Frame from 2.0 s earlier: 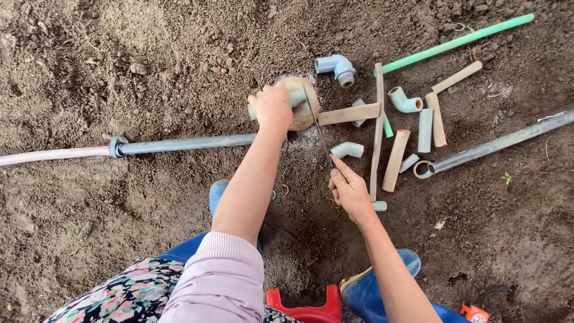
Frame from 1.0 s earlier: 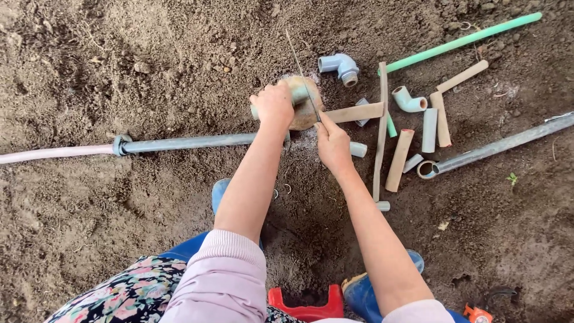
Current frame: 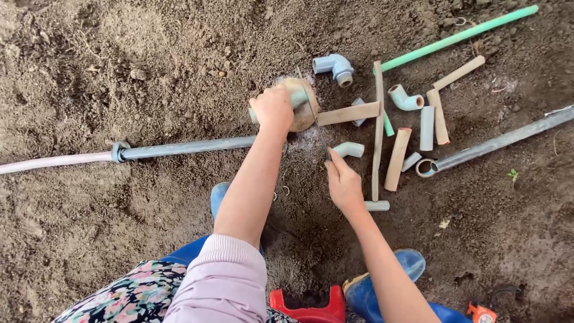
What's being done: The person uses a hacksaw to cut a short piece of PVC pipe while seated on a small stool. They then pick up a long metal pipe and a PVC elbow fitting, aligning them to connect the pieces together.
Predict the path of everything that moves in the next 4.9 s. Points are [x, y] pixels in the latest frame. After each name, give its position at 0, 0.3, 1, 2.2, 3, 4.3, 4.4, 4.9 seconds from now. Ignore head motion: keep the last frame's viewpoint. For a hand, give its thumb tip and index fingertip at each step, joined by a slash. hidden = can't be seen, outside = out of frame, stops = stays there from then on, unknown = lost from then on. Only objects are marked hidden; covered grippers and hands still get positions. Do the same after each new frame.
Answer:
hacksaw blade with dark handle: [317, 122] [318, 124] [322, 136] [316, 111] [341, 129] [343, 153] stops
pale green stepped PVC pipe piece: [280, 105] [280, 106] [281, 105] [280, 106] [302, 104] [295, 162] stops
long thin beige pipe: [378, 131] [378, 131] [378, 131] [378, 131] [378, 131] [398, 101] [374, 115] [374, 115]
left hand: [282, 102]/[280, 99] [281, 102]/[281, 99] [281, 102]/[281, 99] [281, 100]/[281, 98] [307, 123]/[294, 102] [274, 159]/[270, 139] [256, 160]/[252, 139] [245, 158]/[249, 140]
right hand: [329, 164]/[328, 151] [330, 162]/[330, 149] [334, 175]/[335, 162] [331, 159]/[328, 148] [353, 175]/[366, 157] [351, 159]/[355, 153] [363, 159]/[366, 156] [377, 171]/[381, 168]

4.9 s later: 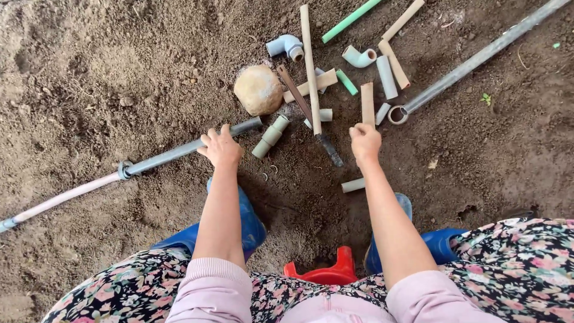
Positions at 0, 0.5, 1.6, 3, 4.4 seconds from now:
long grey pipe with pink hose attached: [192, 146] [190, 152] [168, 116] [161, 137] [183, 136]
straight dark grey pipe: [481, 57] [471, 63] [395, 66] [424, 33] [425, 75]
left hand: [227, 145]/[228, 129] [230, 142]/[227, 131] [221, 114]/[210, 110] [251, 117]/[241, 105] [245, 116]/[236, 104]
right hand: [352, 127]/[356, 125] [397, 98]/[406, 112] [307, 75]/[313, 59] [311, 86]/[317, 79] [344, 62]/[351, 57]

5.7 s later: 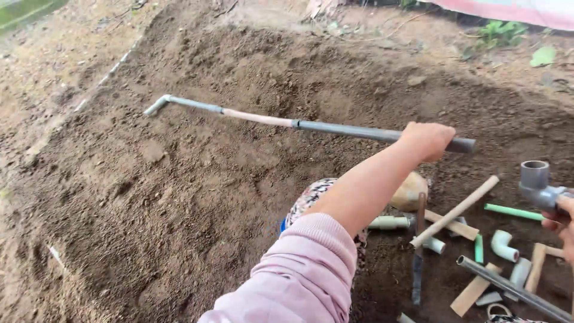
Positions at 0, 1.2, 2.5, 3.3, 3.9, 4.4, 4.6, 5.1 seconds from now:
long grey pipe with pink hose attached: [377, 135] [382, 158] [367, 161] [356, 154] [400, 157] [387, 160] [393, 157] [416, 161]
blue-grey threaded PVC elbow: [541, 188] [502, 190] [491, 206] [499, 213] [522, 201] [518, 211] [520, 210] [538, 200]
left hand: [437, 144]/[447, 144] [429, 199]/[430, 181] [425, 204]/[421, 197] [437, 208]/[437, 203] [472, 207]/[464, 186] [459, 208]/[454, 203] [460, 213]/[459, 205] [466, 191]/[469, 186]
right hand: [558, 196]/[559, 191] [503, 195]/[520, 174] [489, 213]/[499, 199] [504, 208]/[504, 203] [534, 185]/[540, 192] [527, 207]/[522, 205] [525, 199]/[518, 204] [534, 190]/[549, 195]

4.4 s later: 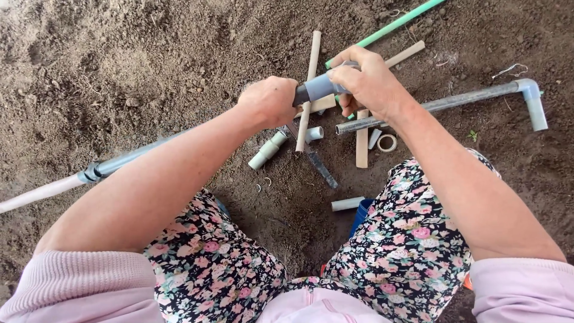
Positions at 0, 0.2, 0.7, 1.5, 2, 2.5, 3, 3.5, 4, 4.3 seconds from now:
long grey pipe with pink hose attached: [175, 139] [177, 131] [206, 114] [211, 124] [216, 109] [245, 123] [235, 112] [223, 120] [229, 92] [194, 154]
straight dark grey pipe: [429, 107] [429, 107] [429, 107] [429, 107] [429, 107] [429, 107] [429, 107] [426, 108] [403, 89] [361, 47]
smooth grey PVC elbow: [529, 88] [529, 88] [529, 88] [529, 88] [529, 88] [529, 88] [529, 88] [532, 88] [507, 78] [494, 71]
short grey PVC pipe: [537, 115] [537, 115] [537, 115] [537, 115] [537, 115] [537, 115] [537, 115] [539, 115] [511, 106] [497, 105]
blue-grey threaded PVC elbow: [328, 83] [328, 84] [333, 62] [345, 82] [340, 73] [381, 54] [353, 91] stops
short bright green pipe: [346, 109] [346, 109] [346, 109] [346, 109] [346, 109] [346, 109] [346, 109] [338, 142] [338, 179] [338, 179]
left hand: [296, 109]/[290, 107] [299, 114]/[295, 105] [290, 88]/[290, 80] [290, 105]/[297, 99] [302, 95]/[297, 90] [287, 118]/[287, 116] [262, 113]/[259, 95] [259, 112]/[254, 91] [221, 105]/[220, 93] [288, 79]/[275, 40]
right hand: [333, 74]/[331, 72] [324, 68]/[327, 74] [325, 52]/[338, 48] [326, 62]/[341, 68] [324, 46]/[347, 54] [372, 21]/[399, 38] [372, 53]/[387, 47] [369, 116]/[387, 129] [349, 89]/[350, 91] [295, 94]/[304, 88]

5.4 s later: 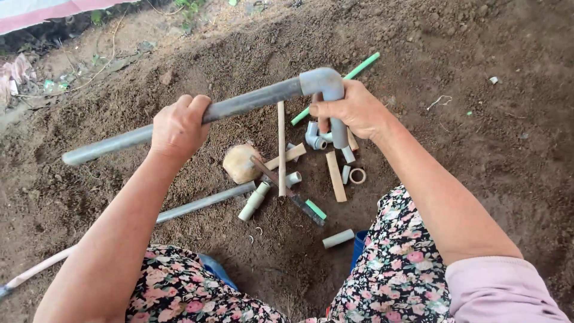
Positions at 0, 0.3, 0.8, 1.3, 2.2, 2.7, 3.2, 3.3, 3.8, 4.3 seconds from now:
straight dark grey pipe: [184, 121] [194, 124] [213, 139] [187, 114] [198, 118] [204, 111] [197, 141] [211, 141] [260, 131] [298, 144]
smooth grey PVC elbow: [326, 82] [323, 77] [330, 81] [332, 76] [336, 72] [344, 63] [319, 92] [314, 99] [286, 132] [302, 126]
short grey PVC pipe: [339, 127] [342, 129] [350, 124] [345, 135] [352, 128] [358, 121] [391, 103] [374, 113] [304, 169] [313, 165]
left hand: [205, 117]/[205, 106] [219, 132]/[210, 122] [236, 139]/[227, 139] [205, 111]/[191, 117] [215, 115]/[202, 125] [214, 109]/[202, 116] [202, 158]/[197, 147] [216, 156]/[210, 144] [246, 90]/[238, 95] [285, 121]/[267, 104]
right hand: [303, 113]/[313, 104] [309, 106]/[317, 99] [321, 98]/[321, 85] [318, 109]/[327, 100] [324, 102]/[330, 93] [328, 97]/[335, 87] [390, 66]/[387, 68] [359, 87]/[365, 79] [265, 160]/[264, 141] [289, 155]/[295, 131]

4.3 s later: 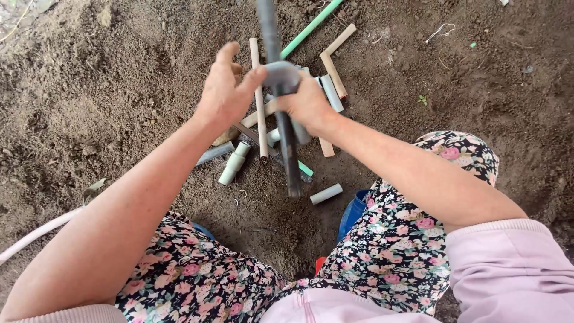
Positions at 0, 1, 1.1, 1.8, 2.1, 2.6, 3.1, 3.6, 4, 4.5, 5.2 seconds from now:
long thin beige pipe: [259, 99] [259, 99] [259, 99] [259, 99] [259, 99] [259, 99] [259, 99] [259, 99] [259, 99] [255, 93] [254, 62]
straight dark grey pipe: [280, 97] [366, 72] stops
smooth grey PVC elbow: [283, 74] outside outside outside [312, 0] [310, 0] outside [322, 24] [300, 90] [293, 95] [293, 95]
short grey PVC pipe: [299, 124] [307, 69] [298, 56] [302, 65] [287, 88] [276, 76] [276, 92] [260, 79] [246, 111] [234, 105] [211, 109]
left hand: [261, 68]/[236, 45] [298, 97]/[279, 68] [318, 87]/[299, 55] [317, 86]/[299, 75] [311, 109]/[294, 104] [293, 92]/[263, 87] [280, 114]/[263, 109] [264, 100]/[253, 79] [246, 134]/[234, 121] [232, 129]/[223, 112] [215, 132]/[204, 117]
right hand: [269, 111]/[275, 81] [289, 17]/[292, 21] [274, 6]/[274, 15] [297, 20]/[317, 8] [275, 51]/[289, 31] [280, 23]/[303, 10] outside [294, 20]/[308, 13] [298, 108]/[305, 94] [270, 120]/[269, 120] [297, 97]/[298, 93]

